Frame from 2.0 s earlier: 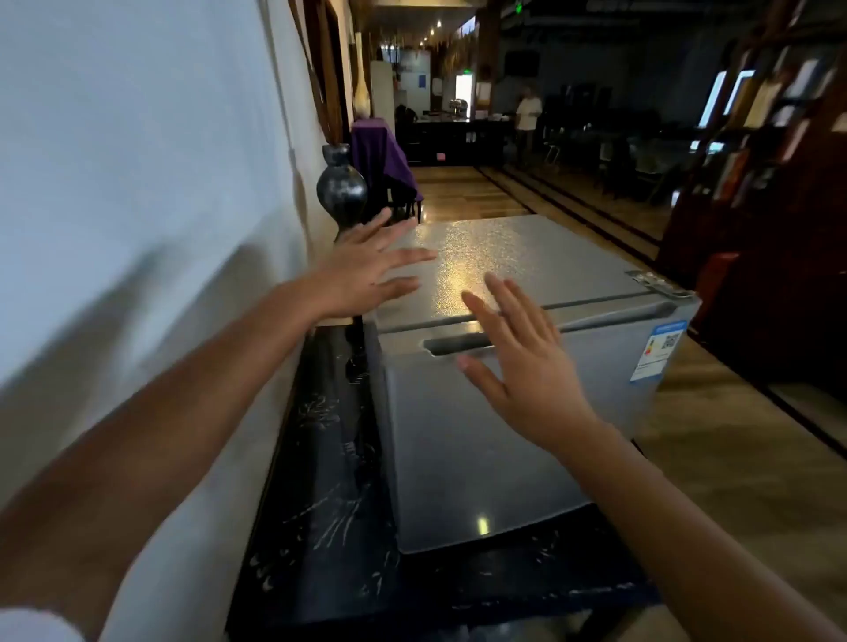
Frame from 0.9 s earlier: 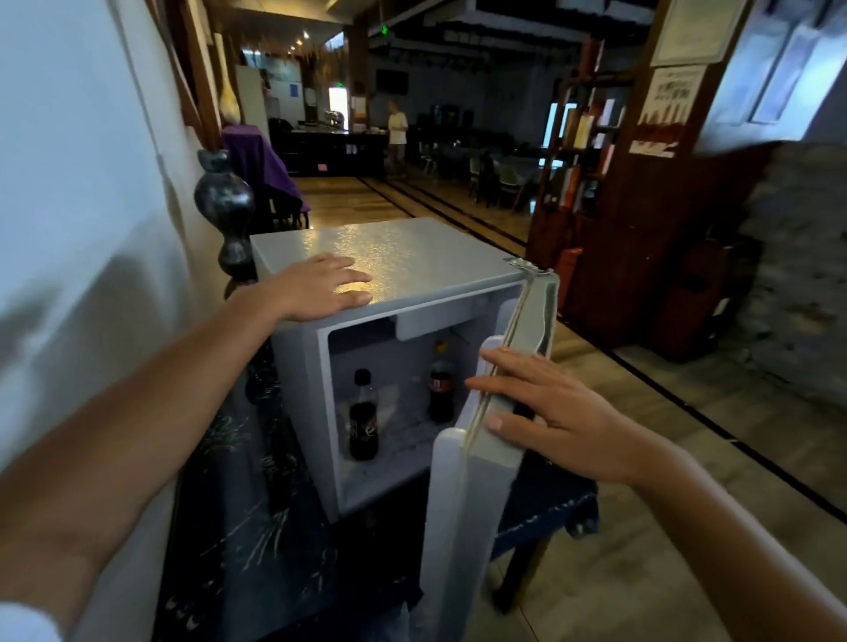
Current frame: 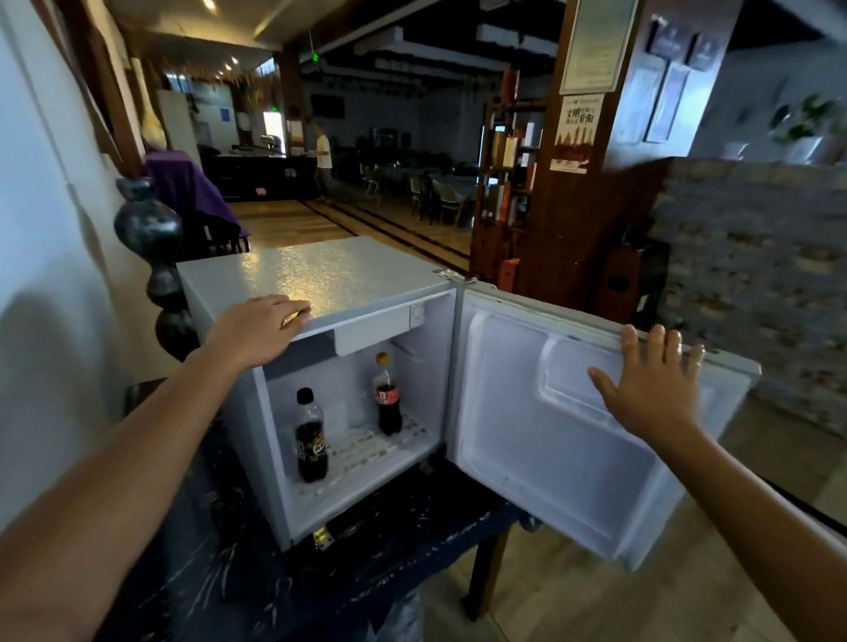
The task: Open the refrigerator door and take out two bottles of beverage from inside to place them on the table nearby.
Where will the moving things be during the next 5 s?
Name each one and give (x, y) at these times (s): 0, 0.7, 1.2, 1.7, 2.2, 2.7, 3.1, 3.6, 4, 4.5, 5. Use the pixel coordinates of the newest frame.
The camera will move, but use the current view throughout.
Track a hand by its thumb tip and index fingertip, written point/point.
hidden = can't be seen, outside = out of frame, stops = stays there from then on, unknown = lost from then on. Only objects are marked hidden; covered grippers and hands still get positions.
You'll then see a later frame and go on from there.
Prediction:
gray mini fridge door: (582, 424) (579, 405) (534, 444) stops
black-capped Pepsi bottle: (310, 438) (310, 438) (310, 438) (310, 438) (310, 438) (303, 435) (307, 439) (340, 427) (305, 484) (173, 591) (125, 589)
yellow-capped cola bottle: (386, 396) (386, 396) (386, 396) (386, 396) (386, 396) (381, 394) (385, 396) (392, 403) (394, 434) (299, 495) (221, 527)
left hand: (310, 315)/(307, 302) (309, 316)/(304, 304) (327, 366)/(328, 349) (360, 434)/(357, 395) (333, 415)/(281, 396) (323, 423)/(281, 405) (324, 426)/(295, 412) (359, 411)/(326, 388) (321, 463)/(282, 432) (190, 585)/(148, 552) (147, 569)/(98, 542)
right hand: (598, 366)/(636, 335) (615, 351)/(640, 319) (532, 408)/(524, 382) (436, 416)/(429, 379) (379, 381)/(395, 350) (381, 389)/(387, 364) (382, 395)/(389, 365) (389, 389)/(393, 365) (384, 428)/(387, 400) (284, 506)/(282, 458) (213, 539)/(198, 492)

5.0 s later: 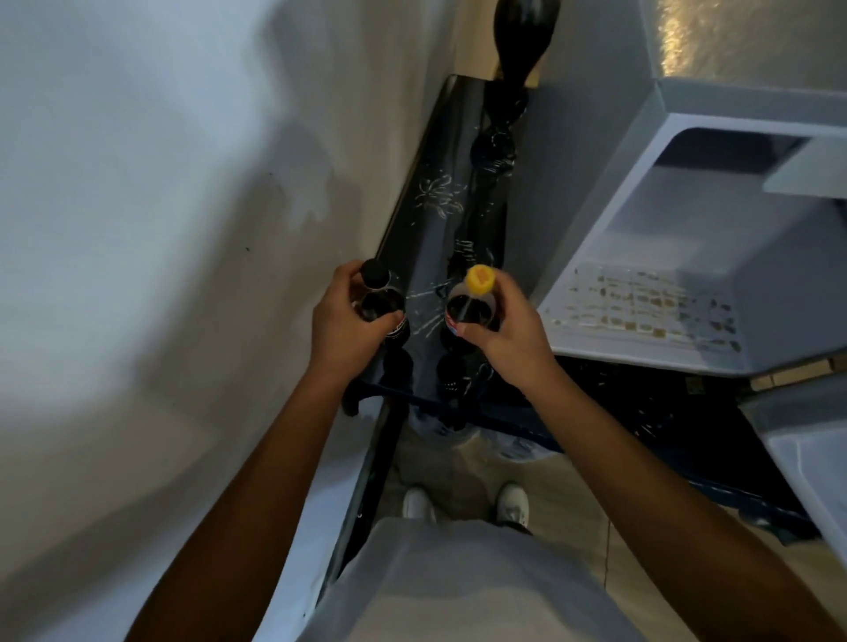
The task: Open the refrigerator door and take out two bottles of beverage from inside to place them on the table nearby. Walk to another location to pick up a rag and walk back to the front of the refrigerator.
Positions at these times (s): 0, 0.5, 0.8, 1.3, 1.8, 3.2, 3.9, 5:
yellow-capped cola bottle: (468, 310) (444, 300) (446, 303) (442, 309) (442, 309) (442, 309) (442, 309) hidden
left hand: (402, 316)/(377, 266) (397, 312)/(370, 269) (396, 317)/(369, 275) (379, 328)/(332, 279) (409, 420)/(395, 433) (451, 629)/(435, 611) outside outside
right hand: (460, 329)/(469, 277) (430, 311)/(443, 268) (431, 313)/(447, 271) (445, 315)/(471, 266) (485, 422)/(503, 421) outside outside outside

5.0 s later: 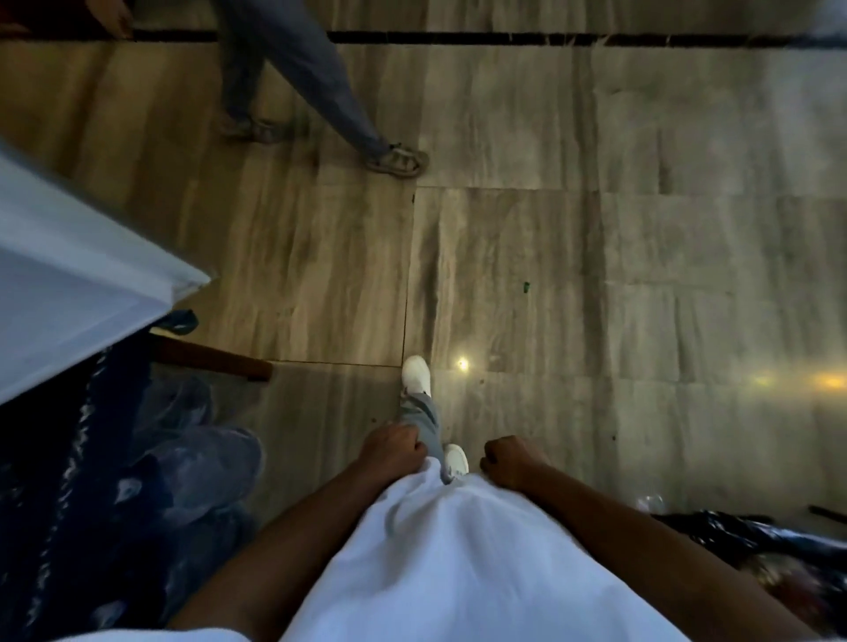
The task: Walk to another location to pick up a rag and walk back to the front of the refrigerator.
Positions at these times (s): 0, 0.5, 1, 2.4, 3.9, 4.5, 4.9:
left hand: (421, 442)/(412, 441) (399, 321)/(390, 331) (400, 238)/(391, 254) (228, 113)/(235, 133) (56, 221)/(55, 208) outside outside
right hand: (486, 461)/(495, 468) (464, 321)/(475, 331) (449, 195)/(456, 211) (229, 57)/(244, 66) outside/(0, 211) outside outside

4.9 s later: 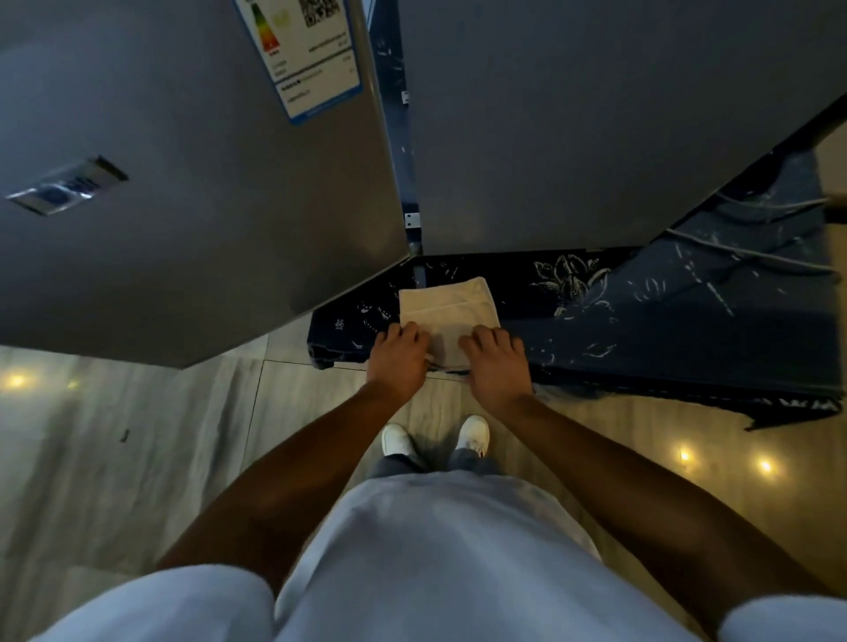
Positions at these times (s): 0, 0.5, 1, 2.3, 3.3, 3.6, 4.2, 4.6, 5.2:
beige rag: (449, 319) (404, 352) (293, 398) outside outside outside outside outside outside
left hand: (419, 359)/(419, 338) (359, 351)/(359, 345) (218, 409)/(218, 417) outside outside outside outside outside outside
right hand: (476, 373)/(469, 348) (435, 346)/(432, 334) (335, 379)/(311, 363) outside outside outside outside (7, 107)/outside outside/(58, 0)

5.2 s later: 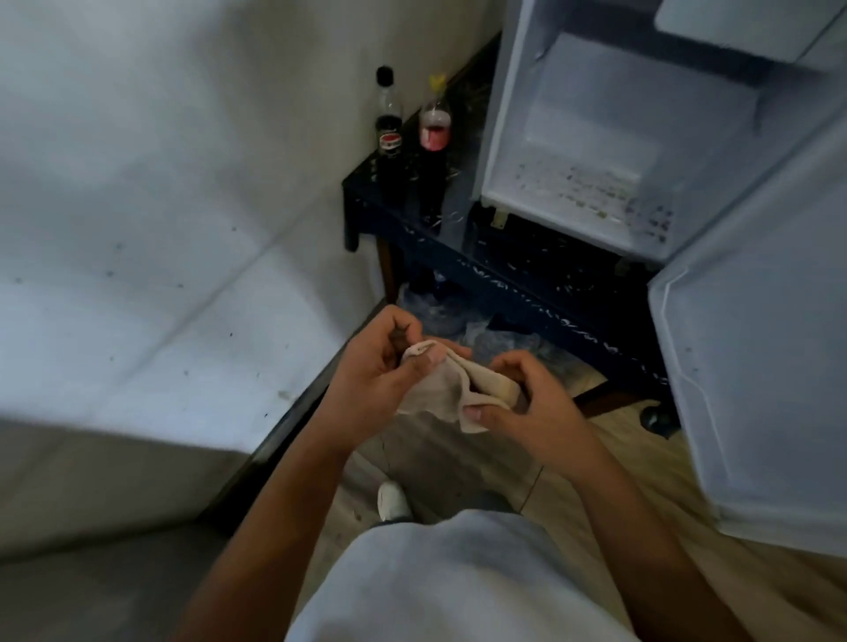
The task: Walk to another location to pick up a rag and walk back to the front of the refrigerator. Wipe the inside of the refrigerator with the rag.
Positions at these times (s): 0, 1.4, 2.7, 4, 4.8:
beige rag: (453, 388) (482, 133) (558, 126) (643, 217) (632, 226)
left hand: (430, 349)/(419, 348) (493, 91)/(485, 84) outside outside outside
right hand: (465, 413)/(483, 377) (482, 149)/(500, 179) (586, 118)/(584, 97) (617, 217)/(635, 226) (595, 226)/(607, 221)

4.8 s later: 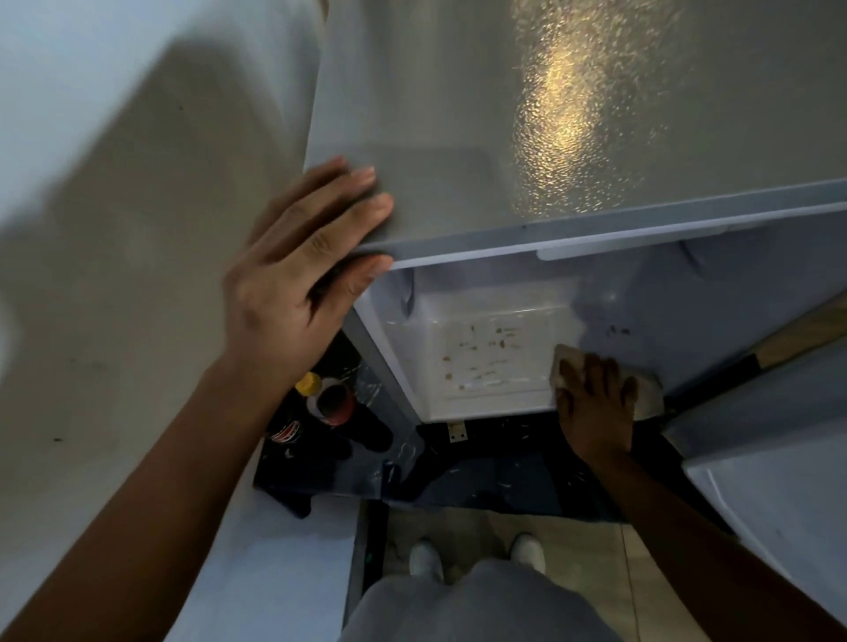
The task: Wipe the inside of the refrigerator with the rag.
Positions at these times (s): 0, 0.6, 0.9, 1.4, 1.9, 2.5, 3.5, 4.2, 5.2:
beige rag: (605, 380) (596, 341) (601, 385) (596, 339) (557, 371) (541, 334) (535, 332) (526, 351) (492, 331)
left hand: (378, 243)/(368, 197) (378, 238)/(364, 210) (374, 235)/(365, 210) (378, 234)/(368, 213) (376, 236)/(369, 212) (380, 237)/(371, 213) (379, 234)/(372, 211) (376, 243)/(374, 215) (371, 252)/(373, 218)
right hand: (567, 401)/(570, 377) (566, 357)/(571, 333) (570, 401)/(578, 369) (564, 356)/(568, 332) (531, 401)/(528, 374) (507, 355)/(507, 331) (504, 352)/(505, 327) (497, 372)/(496, 346) (464, 353)/(464, 330)

